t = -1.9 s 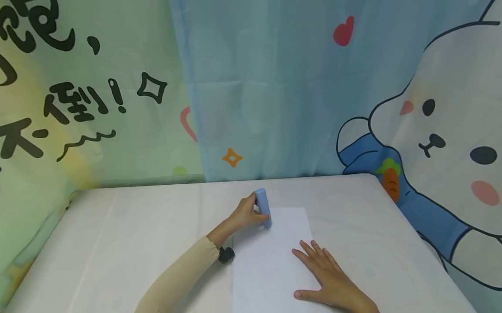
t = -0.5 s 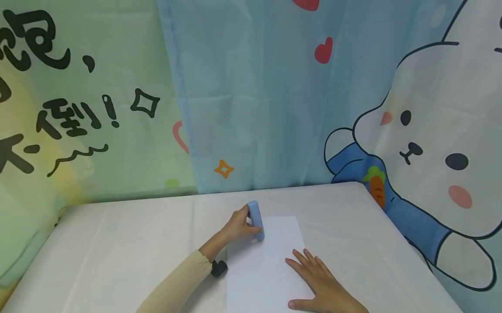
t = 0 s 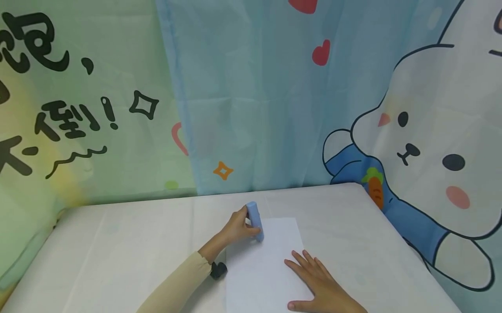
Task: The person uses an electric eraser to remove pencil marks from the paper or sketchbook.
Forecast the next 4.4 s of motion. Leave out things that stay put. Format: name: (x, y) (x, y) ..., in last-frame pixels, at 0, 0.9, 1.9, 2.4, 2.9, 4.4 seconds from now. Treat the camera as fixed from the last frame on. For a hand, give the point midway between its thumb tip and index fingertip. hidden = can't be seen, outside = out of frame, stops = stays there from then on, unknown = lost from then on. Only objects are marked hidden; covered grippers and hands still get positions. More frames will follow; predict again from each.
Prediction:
light blue electric eraser: (255, 222) (256, 225) (255, 219) (255, 217) (254, 214) (200, 259)
left hand: (274, 218) (274, 222) (273, 215) (273, 213) (273, 209) (216, 248)

